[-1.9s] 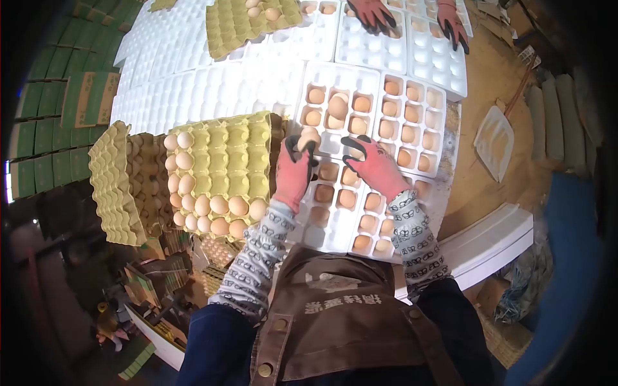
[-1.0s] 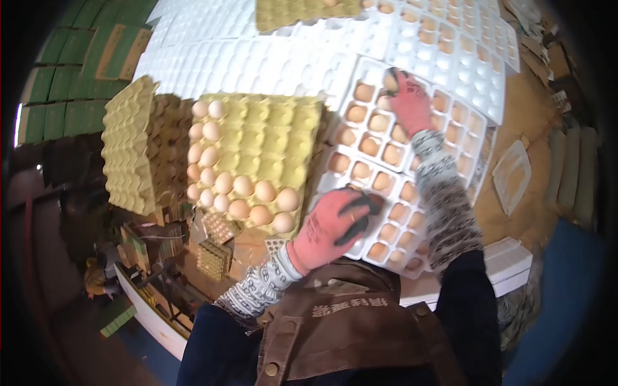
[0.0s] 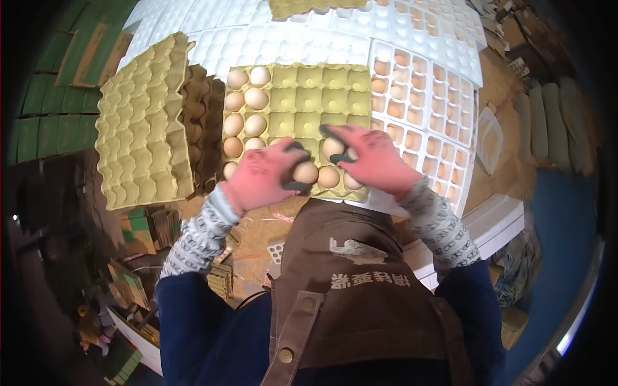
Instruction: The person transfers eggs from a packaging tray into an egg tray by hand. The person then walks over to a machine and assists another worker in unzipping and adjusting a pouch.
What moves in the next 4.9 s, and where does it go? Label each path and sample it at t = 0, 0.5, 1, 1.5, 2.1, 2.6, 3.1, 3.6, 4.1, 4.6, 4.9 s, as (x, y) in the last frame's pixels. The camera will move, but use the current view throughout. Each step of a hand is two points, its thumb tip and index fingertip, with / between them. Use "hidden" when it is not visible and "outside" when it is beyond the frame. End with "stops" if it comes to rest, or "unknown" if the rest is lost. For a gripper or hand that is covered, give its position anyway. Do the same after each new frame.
yellow-green pulp egg tray: (297, 127) (297, 127) (297, 127) (297, 127) (297, 127) (302, 130) (295, 133) (320, 130) (430, 146) stops
handful of eggs: (301, 172) (324, 175) (384, 198) (383, 198) hidden hidden hidden hidden hidden hidden hidden
handful of eggs: (337, 154) (394, 168) (401, 197) hidden hidden hidden hidden hidden hidden hidden hidden
handful of eggs: hidden hidden hidden hidden hidden hidden hidden hidden (393, 110) (398, 96) (407, 127)
handful of eggs: hidden hidden hidden hidden hidden hidden hidden hidden (416, 93) (439, 90) (418, 113)
left hand: (301, 189)/(304, 160) (332, 199)/(328, 164) (385, 212)/(375, 189) (370, 211)/(355, 196) (384, 186)/(381, 168) (248, 144)/(227, 128) (222, 136)/(227, 130) (228, 130)/(238, 119) (376, 137)/(371, 124) (397, 84)/(392, 81) (411, 135)/(411, 114)
right hand: (345, 157)/(333, 127) (407, 171)/(398, 152) (409, 219)/(404, 199) (379, 159)/(374, 139) (420, 183)/(417, 172) (358, 142)/(354, 134) (380, 170)/(381, 158) (391, 172)/(390, 144) (493, 163)/(484, 154) (470, 81)/(459, 67) (437, 115)/(435, 87)

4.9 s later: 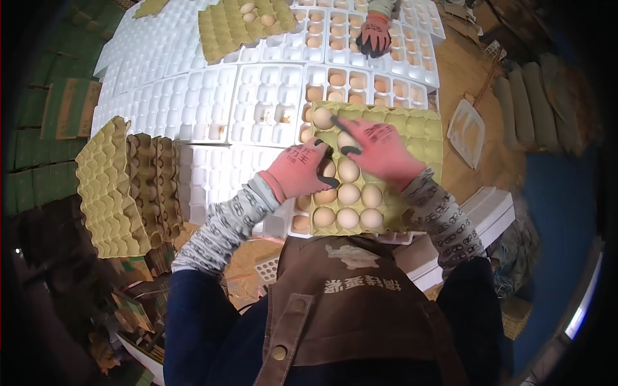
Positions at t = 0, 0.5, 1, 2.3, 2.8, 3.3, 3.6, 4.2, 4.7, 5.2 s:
yellow-green pulp egg tray: (375, 172) (375, 172) (375, 172) (375, 172) (375, 172) (375, 172) (375, 172) (375, 172) (321, 129) (98, 194)
handful of eggs: (324, 166) (322, 116) (314, 61) hidden hidden hidden hidden hidden hidden hidden
handful of eggs: (349, 141) (357, 158) (356, 63) hidden hidden hidden hidden hidden hidden hidden
handful of eggs: hidden hidden hidden (325, 209) (348, 178) (246, 105) (260, 92) (252, 79) hidden hidden
handful of eggs: hidden hidden hidden (373, 213) (365, 205) (367, 151) (283, 80) (277, 69) hidden hidden
left hand: (326, 175)/(326, 152) (317, 124)/(325, 97) (311, 49)/(314, 52) (317, 221)/(325, 194) (334, 195)/(354, 176) (230, 92)/(252, 90) (253, 93)/(252, 87) (250, 73)/(244, 59) (235, 188)/(216, 161) (100, 264)/(89, 268)
right hand: (353, 149)/(349, 117) (361, 179)/(351, 147) (346, 50)/(350, 47) (380, 226)/(374, 198) (362, 233)/(366, 202) (369, 162)/(359, 131) (290, 88)/(282, 73) (299, 54)/(289, 42) (454, 157)/(442, 150) (444, 128)/(436, 108)

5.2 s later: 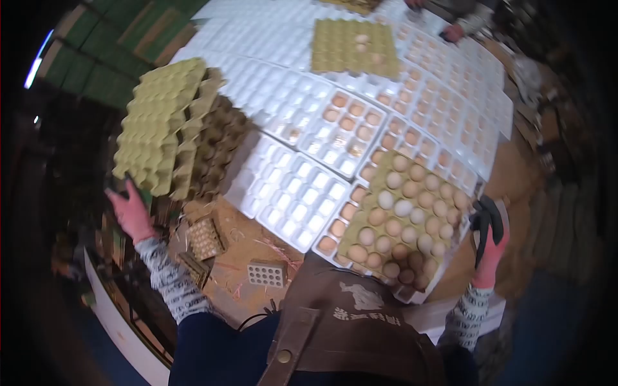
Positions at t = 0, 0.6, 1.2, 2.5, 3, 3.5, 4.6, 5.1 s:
handful of eggs: hidden (383, 166) (394, 164) (312, 142) (319, 140) (319, 140) hidden hidden
handful of eggs: hidden (449, 182) (443, 182) (366, 135) (353, 154) (353, 154) hidden hidden
handful of eggs: hidden hidden hidden hidden (376, 206) (366, 236) (293, 181) (303, 171)
handful of eggs: hidden hidden hidden hidden (409, 207) (391, 233) (336, 186) (334, 193)
left hand: (126, 182)/(112, 179) (393, 165)/(388, 154) (388, 207)/(398, 180) (309, 141)/(307, 127) (376, 201)/(391, 181) (368, 248)/(372, 227) (287, 184)/(291, 165) (329, 185)/(338, 169)
right hand: (484, 217)/(484, 199) (455, 186)/(459, 169) (436, 185)/(435, 166) (361, 123)/(356, 120) (416, 202)/(416, 175) (396, 236)/(396, 210) (336, 177)/(340, 171) (406, 210)/(417, 196)

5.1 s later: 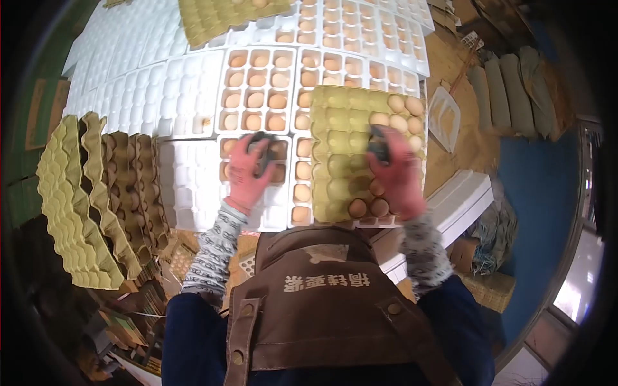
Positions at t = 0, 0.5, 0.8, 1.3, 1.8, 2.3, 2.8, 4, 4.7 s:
handful of eggs: hidden (384, 146) (387, 140) (398, 92) (383, 40) (244, 18) (292, 35) (214, 2) hidden
handful of eggs: hidden (446, 163) (407, 146) (436, 86) (439, 63) (292, 13) hidden hidden hidden
left hand: (269, 160)/(270, 138) (384, 143)/(382, 132) (384, 153)/(384, 124) (402, 93)/(396, 82) (386, 36)/(383, 34) (251, 16)/(243, 8) (303, 40)/(304, 21) outside (401, 124)/(398, 115)
right hand: (370, 148)/(375, 127) (456, 161)/(446, 145) (410, 152)/(409, 132) (445, 90)/(440, 79) (438, 51)/(432, 49) (290, 18)/(296, 5) (436, 66)/(432, 60) (420, 140)/(418, 113) (461, 153)/(453, 127)

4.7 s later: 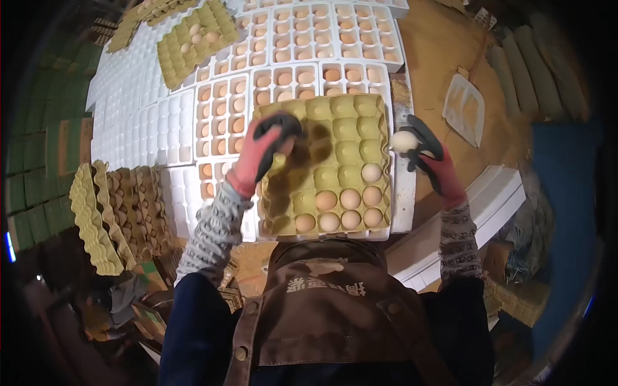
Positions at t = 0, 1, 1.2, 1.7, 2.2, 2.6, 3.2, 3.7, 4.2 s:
handful of eggs: (284, 143) (312, 206) (220, 220) (213, 227) (230, 215) (251, 233) (196, 227) (215, 231) hidden
handful of eggs: (405, 142) (338, 178) (296, 166) (302, 1) (383, 146) (372, 190) (213, 217) (233, 213) hidden
left hand: (296, 139)/(302, 128) (312, 217)/(314, 192) (210, 215)/(229, 210) (201, 227)/(219, 216) (232, 220)/(232, 204) (246, 240)/(255, 216) (198, 235)/(189, 222) (223, 241)/(216, 224) (234, 237)/(224, 218)
right hand: (417, 155)/(411, 121) (336, 197)/(337, 162) (304, 146)/(290, 154) (290, 8)/outside (379, 154)/(376, 139) (375, 209)/(367, 184) (215, 225)/(211, 204) (225, 216)/(231, 197) (289, 239)/(283, 205)

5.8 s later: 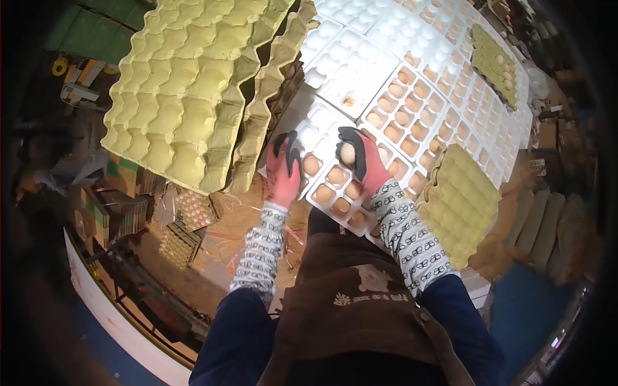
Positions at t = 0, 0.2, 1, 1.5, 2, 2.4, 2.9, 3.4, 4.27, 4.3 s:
yellow-green pulp egg tray: (458, 205) (458, 205) (479, 191) (177, 68) (193, 68) (176, 63) (524, 131) (498, 150) hidden hidden
handful of eggs: (348, 152) (327, 146) hidden hidden hidden hidden hidden hidden hidden hidden
left hand: (294, 160)/(286, 139) (295, 173)/(284, 154) (324, 241)/(321, 209) (106, 169)/(104, 153) (78, 146)/(85, 130) (99, 158)/(82, 147) (282, 320)/(274, 300) (438, 372)/(467, 375) (56, 282)/(50, 280) (52, 277)/(47, 275)
right hand: (340, 146)/(340, 131) (329, 161)/(323, 141) (510, 243)/(513, 230) (246, 99)/(263, 86) (235, 123)/(278, 81) (220, 142)/(284, 70) (519, 204)/(528, 191) (495, 184)/(505, 170) (130, 237)/(115, 221) (126, 231)/(112, 216)

